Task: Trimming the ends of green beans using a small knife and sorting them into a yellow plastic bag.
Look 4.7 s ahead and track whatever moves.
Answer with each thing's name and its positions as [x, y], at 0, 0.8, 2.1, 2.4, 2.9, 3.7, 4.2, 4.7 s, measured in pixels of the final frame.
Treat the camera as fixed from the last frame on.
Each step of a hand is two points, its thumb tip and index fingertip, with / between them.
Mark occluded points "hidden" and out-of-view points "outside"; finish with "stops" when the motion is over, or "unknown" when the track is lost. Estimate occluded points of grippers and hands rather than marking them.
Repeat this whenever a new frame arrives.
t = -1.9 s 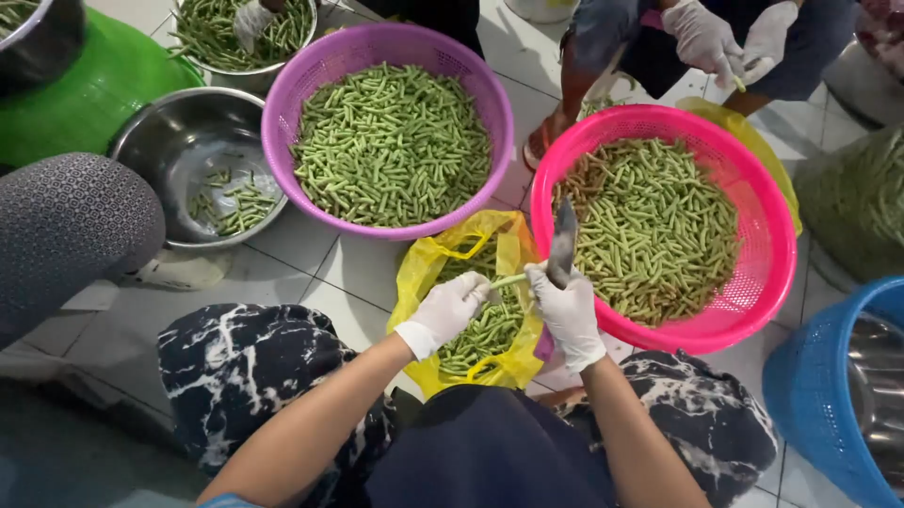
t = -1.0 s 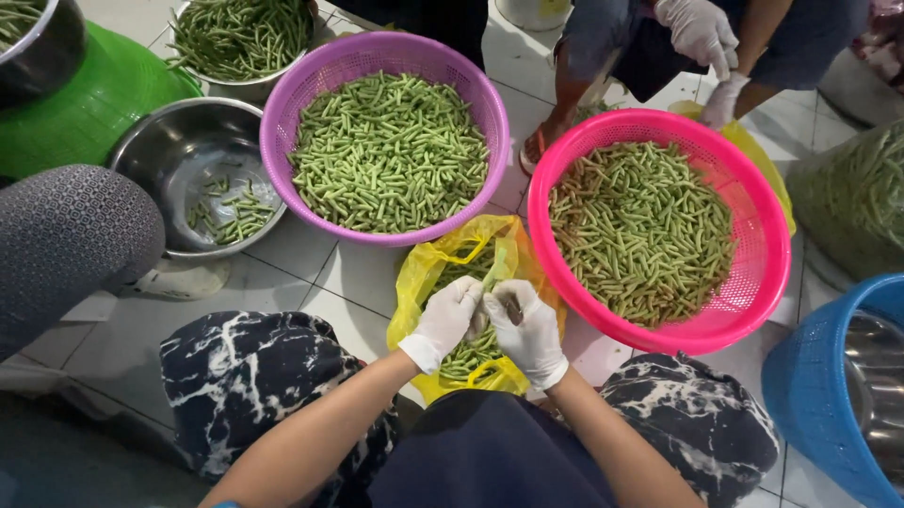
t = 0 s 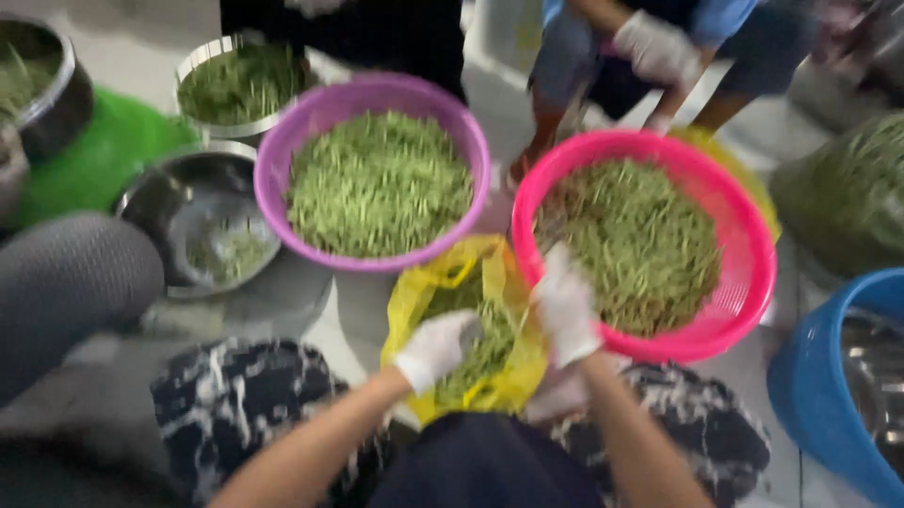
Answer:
knife with pink handle: [554, 289] [622, 250] [542, 275] [533, 277] [501, 289] [510, 310] [526, 307] [541, 283]
green bean: hidden hidden [495, 294] [484, 290] [465, 296] [484, 311] hidden hidden
green bean: hidden hidden hidden hidden hidden hidden [398, 260] [498, 300]
left hand: [468, 335]/[477, 322] [456, 356]/[440, 354] [495, 305]/[492, 288] [474, 307]/[474, 292] [452, 308]/[476, 293] [481, 303]/[480, 298] [378, 231]/[383, 226] [491, 314]/[492, 316]
right hand: [547, 276]/[557, 248] [611, 254]/[622, 253] [507, 290]/[507, 276] [536, 257]/[510, 251] [504, 290]/[502, 293] [518, 277]/[489, 307] [520, 301]/[528, 283] [513, 280]/[516, 280]

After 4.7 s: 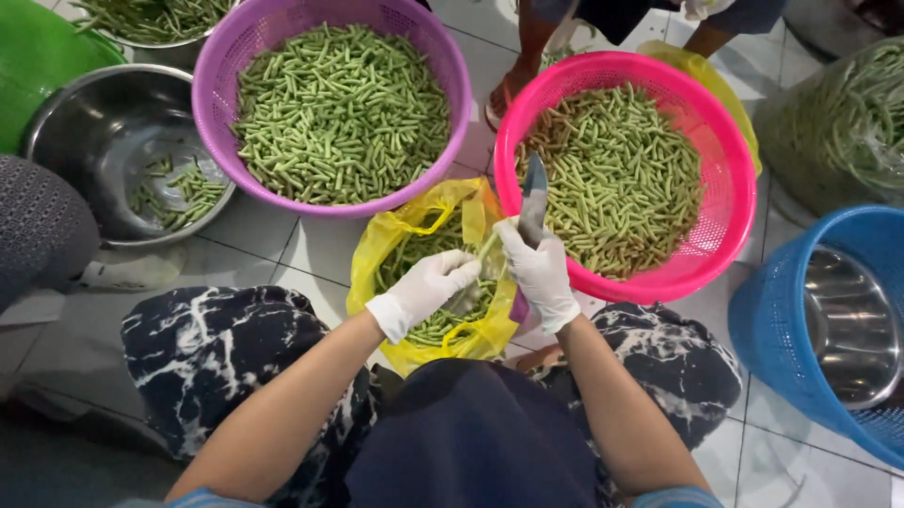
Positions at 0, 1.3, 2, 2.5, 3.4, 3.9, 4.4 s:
knife with pink handle: [531, 229] [648, 191] [446, 284] [473, 247] [438, 247] [513, 221] [597, 191]
left hand: [478, 262]/[479, 263] [449, 244]/[456, 249] [445, 241]/[450, 243] [438, 236]/[447, 252] [426, 257]/[431, 271] [448, 259]/[456, 255] [430, 269]/[428, 266]
right hand: [502, 225]/[505, 226] [688, 153]/[618, 173] [448, 274]/[442, 267] [462, 256]/[455, 240] [445, 259]/[446, 255] [463, 254]/[452, 248] [573, 169]/[566, 195]

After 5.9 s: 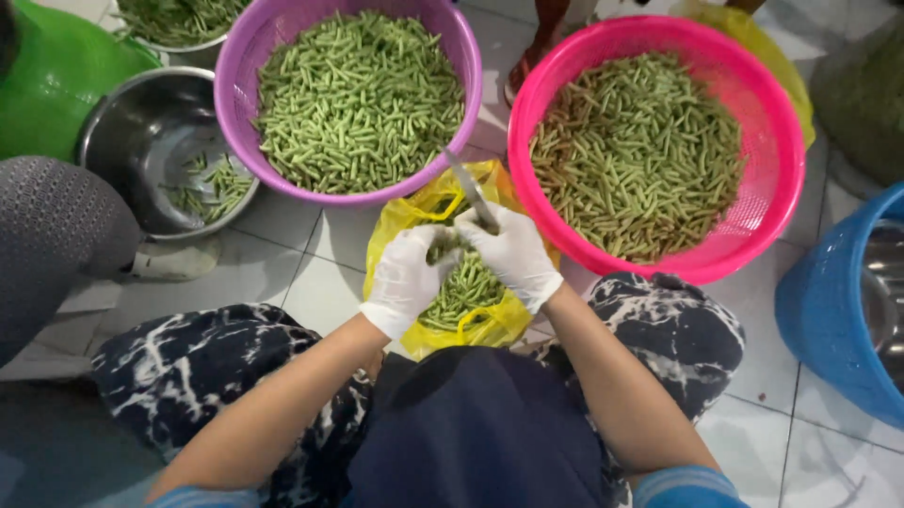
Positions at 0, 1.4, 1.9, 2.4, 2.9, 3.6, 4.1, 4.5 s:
knife with pink handle: [483, 214] [480, 239] [480, 228] [506, 216] [475, 221] [486, 222] [496, 226] [643, 131]
green bean: [449, 240] [431, 202] hidden hidden hidden hidden hidden hidden
green bean: hidden hidden [406, 183] [464, 224] [465, 238] [465, 237] hidden hidden
left hand: [465, 256]/[451, 237] [423, 207]/[431, 209] [400, 193]/[407, 176] [458, 242]/[460, 258] [455, 247]/[458, 239] [455, 242]/[457, 234] [450, 243]/[461, 228] [441, 240]/[451, 256]
right hand: [454, 223]/[456, 216] [491, 194]/[461, 230] [468, 228]/[475, 212] [491, 209]/[489, 186] [477, 229]/[482, 218] [480, 193]/[465, 233] [510, 177]/[458, 213] [649, 123]/[633, 149]

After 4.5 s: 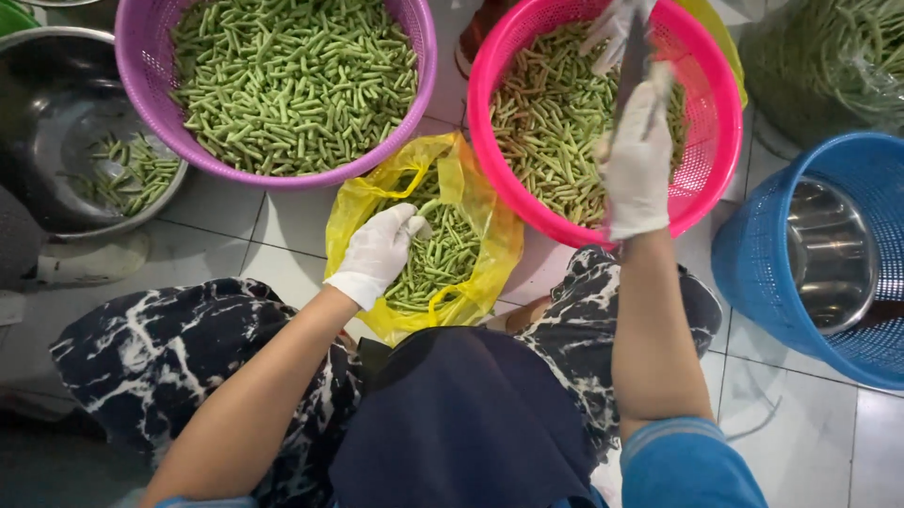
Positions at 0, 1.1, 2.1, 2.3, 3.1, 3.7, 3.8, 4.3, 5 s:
knife with pink handle: [629, 99] [436, 266] [441, 227] [454, 210] [538, 126] [534, 145] [524, 157] [460, 180] [461, 191]
green bean: [427, 209] [371, 171] [404, 183] [428, 197] hidden hidden hidden hidden hidden
green bean: hidden hidden hidden hidden hidden hidden hidden [427, 218] [430, 196]
left hand: [413, 223]/[424, 238] [374, 183]/[394, 193] [401, 196]/[412, 198] [420, 207]/[432, 216] [422, 254]/[414, 232] [422, 257]/[406, 258] [423, 250]/[405, 251] [430, 261]/[406, 224] [433, 215]/[421, 210]
right hand: [638, 90]/[617, 119] [411, 264]/[411, 262] [422, 232]/[435, 196] [432, 217]/[426, 157] [546, 136]/[553, 133] [533, 150]/[545, 134] [503, 164]/[516, 149] [439, 202]/[436, 196] [447, 184]/[427, 153]

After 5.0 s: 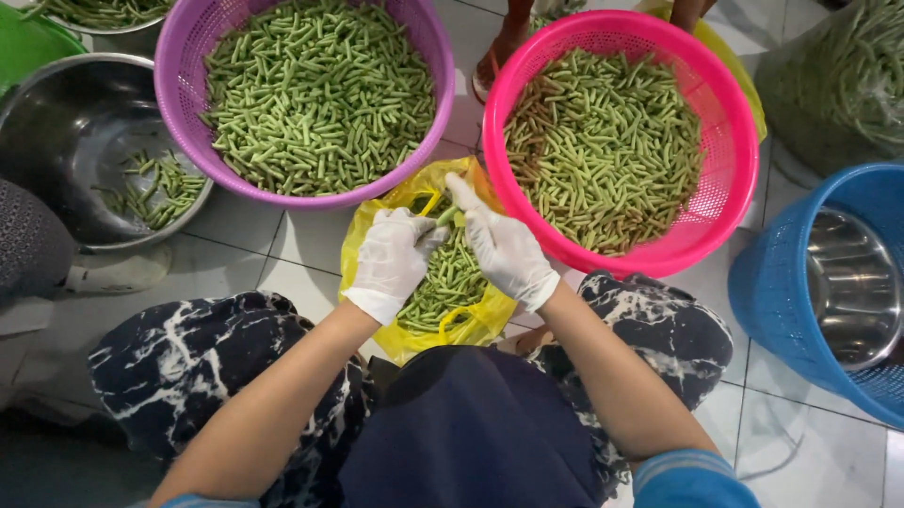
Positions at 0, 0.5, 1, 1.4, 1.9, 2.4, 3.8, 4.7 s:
knife with pink handle: [473, 214] [459, 208] [477, 240] [509, 218] [478, 225] [484, 215] [457, 224] [489, 282]
green bean: hidden hidden hidden [380, 194] [433, 219] [442, 213] [430, 217] hidden
left hand: [445, 235]/[434, 230] [436, 237]/[438, 235] [456, 231]/[453, 216] [364, 181]/[365, 169] [436, 219]/[439, 207] [431, 218]/[434, 204] [420, 225]/[429, 227] [605, 184]/[577, 91]
right hand: [460, 208]/[441, 177] [458, 205]/[451, 219] [478, 194]/[460, 237] [513, 183]/[483, 213] [439, 227]/[446, 211] [436, 219]/[442, 206] [441, 228]/[436, 177] [485, 233]/[479, 248]

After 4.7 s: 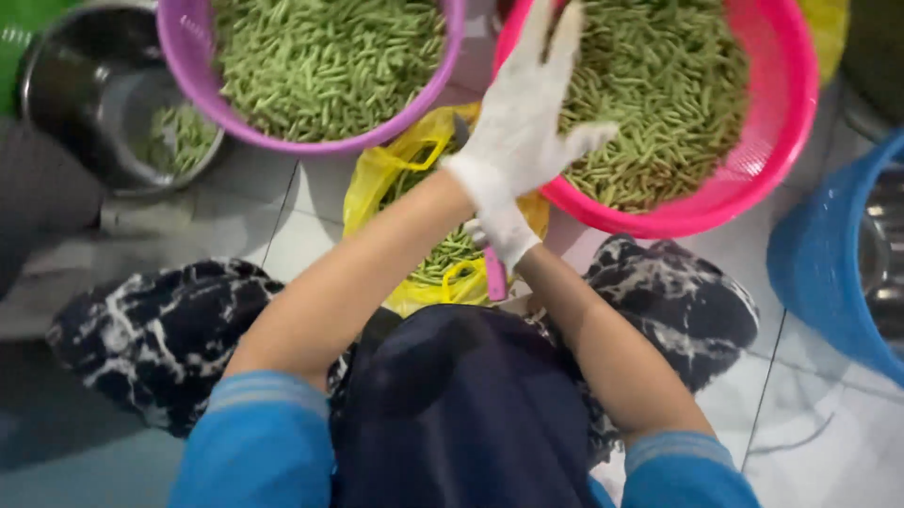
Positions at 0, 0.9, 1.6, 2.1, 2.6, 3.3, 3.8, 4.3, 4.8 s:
knife with pink handle: [487, 240] [464, 197] [461, 186] [467, 165] [461, 175] [500, 155] [472, 158] [489, 161] [446, 190]
green bean: hidden [394, 238] [407, 158] [411, 151] [446, 188] [453, 177] [457, 191] [450, 190] [429, 185]
left hand: [605, 130]/[572, 17] [373, 241]/[367, 242] [404, 156]/[399, 136] [407, 170]/[404, 169] [434, 196]/[435, 189] [433, 193]/[439, 197] [446, 199]/[455, 198] [445, 202]/[439, 174] [441, 183]/[441, 198]
right hand: [484, 188]/[478, 203] [441, 209]/[446, 213] [424, 197]/[430, 198] [468, 157]/[449, 167] [463, 170]/[459, 170] [471, 151]/[478, 146] [469, 156]/[464, 152] [461, 169]/[463, 173] [431, 190]/[425, 155]

